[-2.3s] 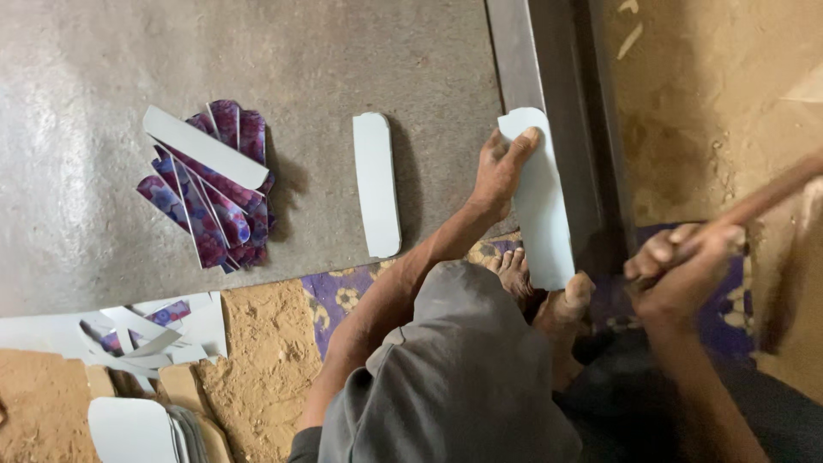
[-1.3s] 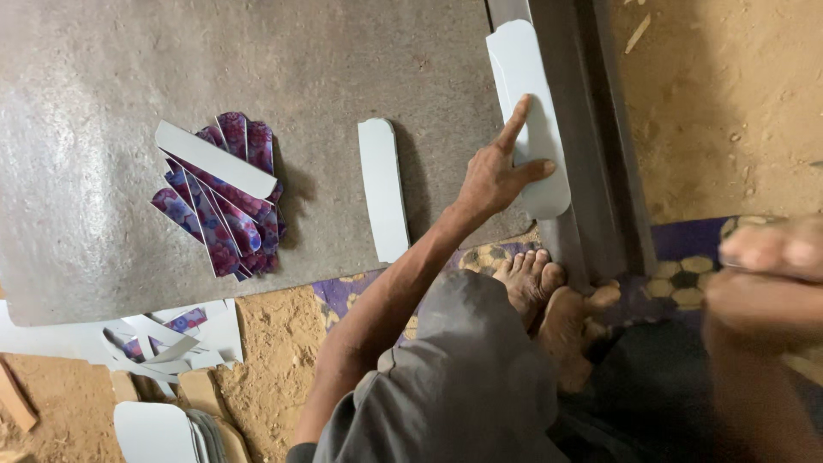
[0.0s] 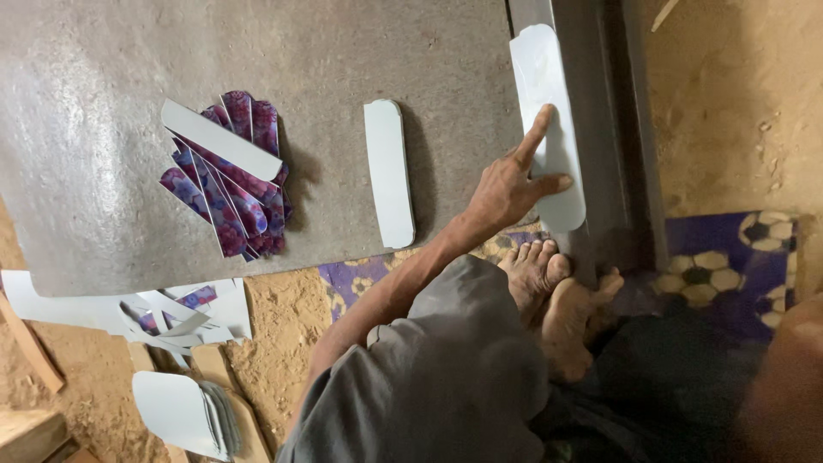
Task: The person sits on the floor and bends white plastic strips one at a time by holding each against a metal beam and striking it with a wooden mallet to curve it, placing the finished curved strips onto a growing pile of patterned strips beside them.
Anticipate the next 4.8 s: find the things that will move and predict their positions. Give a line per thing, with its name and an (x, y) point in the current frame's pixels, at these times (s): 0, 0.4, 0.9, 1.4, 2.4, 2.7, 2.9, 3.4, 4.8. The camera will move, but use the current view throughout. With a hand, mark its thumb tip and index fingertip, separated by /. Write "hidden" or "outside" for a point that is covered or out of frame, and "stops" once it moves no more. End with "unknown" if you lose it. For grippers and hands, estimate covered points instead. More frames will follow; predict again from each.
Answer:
white plastic strip: (548, 126) (548, 125) (551, 135) (553, 163) (584, 195) (579, 199) (577, 194) (523, 156) (502, 175)
wooden mallet: hidden (790, 185) (796, 285) (798, 290) (796, 215) outside (693, 156) (655, 166) (654, 182)
left hand: (565, 189)/(543, 113) (565, 184)/(543, 108) (567, 182)/(542, 103) (575, 214)/(545, 137) (594, 273)/(575, 195) (598, 274)/(578, 193) (583, 249)/(557, 186) (487, 148)/(504, 135) (572, 211)/(563, 131)
right hand: outside/(754, 283) (759, 246)/(697, 259) (755, 296)/(702, 304) (769, 316)/(701, 323) (817, 289)/(742, 287) outside/(766, 280) (694, 267)/(679, 299) (662, 169)/(658, 161) (647, 265)/(676, 250)

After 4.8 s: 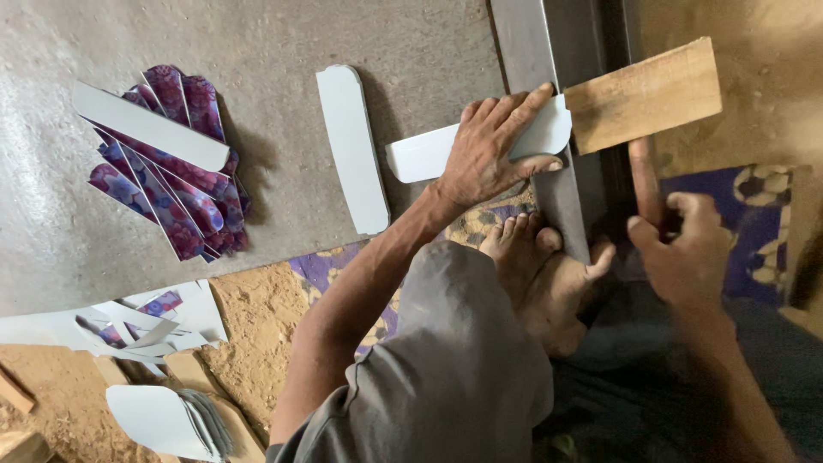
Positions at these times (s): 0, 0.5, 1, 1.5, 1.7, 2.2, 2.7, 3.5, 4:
white plastic strip: (480, 141) (478, 142) (476, 142) (476, 141) (475, 141) (468, 143) (460, 143) (495, 161) (496, 194)
wooden mallet: (639, 136) (643, 98) (648, 97) (680, 146) (680, 144) (679, 140) (678, 136) (643, 154) (643, 154)
left hand: (557, 175)/(544, 86) (555, 170)/(543, 89) (554, 169)/(543, 92) (556, 168)/(544, 89) (553, 169)/(543, 89) (543, 171)/(534, 89) (539, 167)/(532, 86) (386, 157)/(399, 144) (556, 195)/(572, 152)
right hand: (634, 225)/(663, 207) (671, 189)/(634, 223) (661, 197)/(636, 221) (689, 261)/(693, 267) (789, 288)/(751, 276) (718, 285)/(735, 267) (647, 235)/(631, 264) (612, 171)/(620, 166) (597, 200)/(600, 188)

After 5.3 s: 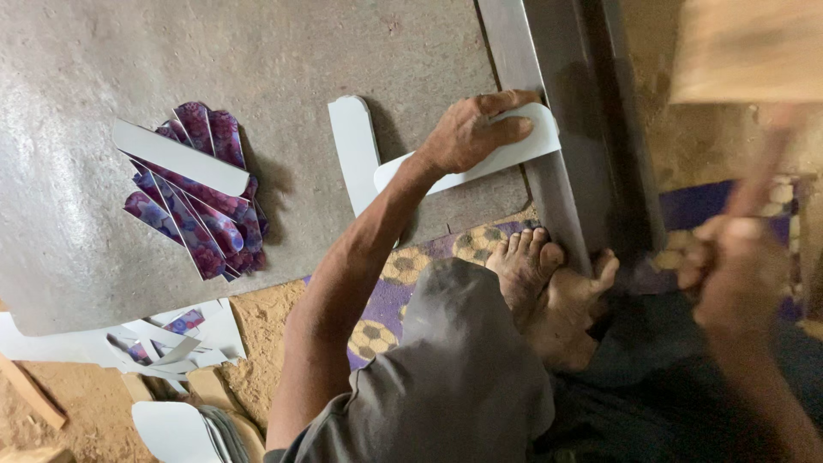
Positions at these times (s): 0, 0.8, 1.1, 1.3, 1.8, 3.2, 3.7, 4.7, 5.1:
white plastic strip: (471, 153) (479, 147) (541, 153) (549, 164) (515, 147) (518, 86) (516, 82) (518, 79) (534, 102)
wooden mallet: (781, 113) (629, 159) (626, 157) (626, 157) (626, 157) hidden hidden outside outside
left hand: (530, 128)/(536, 98) (513, 103)/(515, 90) (493, 81)/(491, 92) (514, 119)/(511, 102) (545, 223)/(546, 189) (534, 153)/(531, 126) (539, 154)/(535, 127) (543, 152)/(538, 125) (561, 182)/(551, 153)
right hand: (743, 239)/(720, 245) (649, 245)/(640, 271) (610, 231)/(633, 195) (595, 215)/(593, 197) (568, 211)/(568, 197) (812, 361)/(758, 337) outside/(786, 325) (747, 281)/(714, 291) outside/(808, 250)

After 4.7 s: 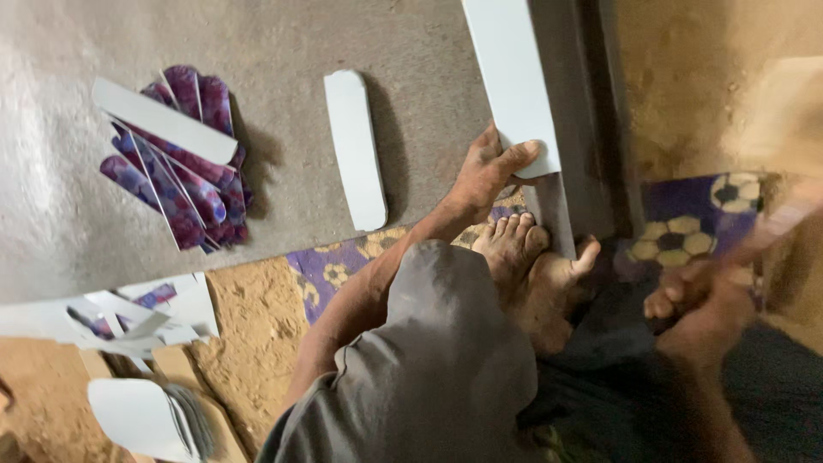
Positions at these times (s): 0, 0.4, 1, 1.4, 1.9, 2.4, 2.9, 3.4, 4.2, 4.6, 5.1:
white plastic strip: (512, 71) (526, 95) (540, 141) stops
wooden mallet: (797, 212) outside (743, 110) (743, 82) (761, 59) outside outside outside (697, 139) outside outside
left hand: (531, 143)/(527, 119) (546, 173)/(537, 148) (553, 206)/(543, 187) (529, 65)/(521, 39) (531, 66)/(528, 42) (530, 68)/(526, 43) (538, 69)/(525, 48) (540, 71)/(527, 54) (546, 121)/(521, 63) (543, 118)/(516, 63) (556, 155)/(529, 83)
right hand: (711, 279)/(681, 288) outside/(767, 245) (678, 221)/(659, 237) (706, 186)/(667, 205) (713, 187)/(683, 212) (729, 182)/(687, 200) outside/(802, 250) (739, 153)/(688, 175) (698, 234)/(678, 240) (780, 295)/(730, 286) outside/(813, 329)

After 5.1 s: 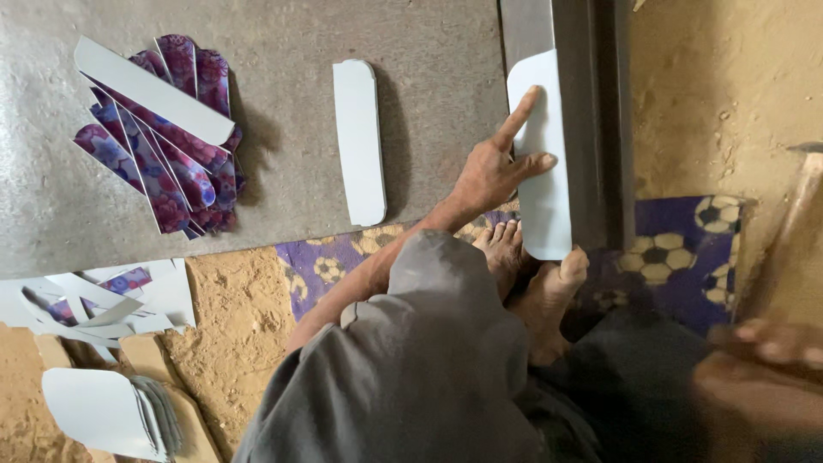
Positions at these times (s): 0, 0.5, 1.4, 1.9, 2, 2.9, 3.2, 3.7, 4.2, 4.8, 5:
white plastic strip: (541, 156) (545, 157) (545, 150) (536, 69) (537, 69) (542, 100) (541, 96) (536, 67) stops
wooden mallet: (795, 368) (755, 129) (647, 166) (715, 135) (797, 255) (791, 140) (768, 85) (721, 146) hidden hidden hidden
left hand: (553, 165)/(532, 92) (560, 171)/(540, 98) (555, 236)/(545, 159) (550, 154)/(534, 68) (552, 145)/(530, 62) (558, 188)/(541, 108) (557, 183)/(519, 116) (543, 143)/(536, 115) (543, 143)/(533, 115) (546, 139)/(537, 122) (545, 138)/(536, 121)
right hand: outside/(776, 344) (702, 222)/(670, 249) (646, 251)/(626, 257) (694, 217)/(661, 230) (790, 241)/(719, 233) (718, 205)/(676, 221) (695, 187)/(669, 217) (653, 250)/(647, 253) outside/(772, 357) (756, 306)/(711, 293) (740, 279)/(696, 280)

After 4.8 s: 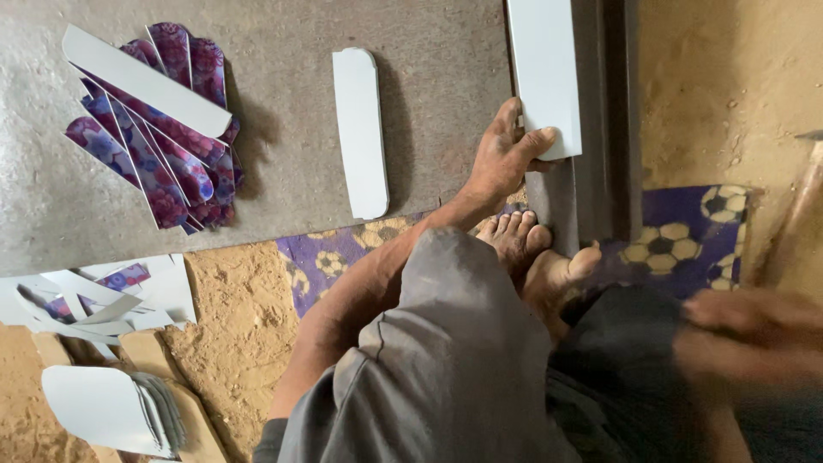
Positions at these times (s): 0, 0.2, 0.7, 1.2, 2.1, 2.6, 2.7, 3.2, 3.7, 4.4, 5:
white plastic strip: (545, 58) (542, 56) (545, 54) (534, 71) (551, 143) (552, 144) (552, 146) (551, 145) (549, 145) (540, 150) (538, 153)
wooden mallet: hidden hidden (810, 218) (789, 221) (691, 145) (788, 278) (795, 281) (793, 244) (702, 60) (769, 299) (757, 354)
left hand: (551, 128)/(540, 111) (549, 127)/(540, 110) (550, 124)/(552, 113) (544, 154)/(536, 145) (538, 55)/(543, 36) (540, 56)/(545, 40) (539, 56)/(545, 41) (538, 57)/(545, 44) (540, 53)/(546, 44) (548, 47)/(519, 51) (548, 46)/(520, 46)
right hand: (763, 295)/(716, 283) (746, 269)/(701, 270) (731, 284)/(687, 281) (636, 200)/(636, 209) (640, 245)/(637, 238) (801, 252)/(744, 240) (818, 260)/(757, 238) (776, 223)/(730, 212) (683, 186)/(669, 207) (742, 292)/(703, 280) (691, 316)/(668, 319)

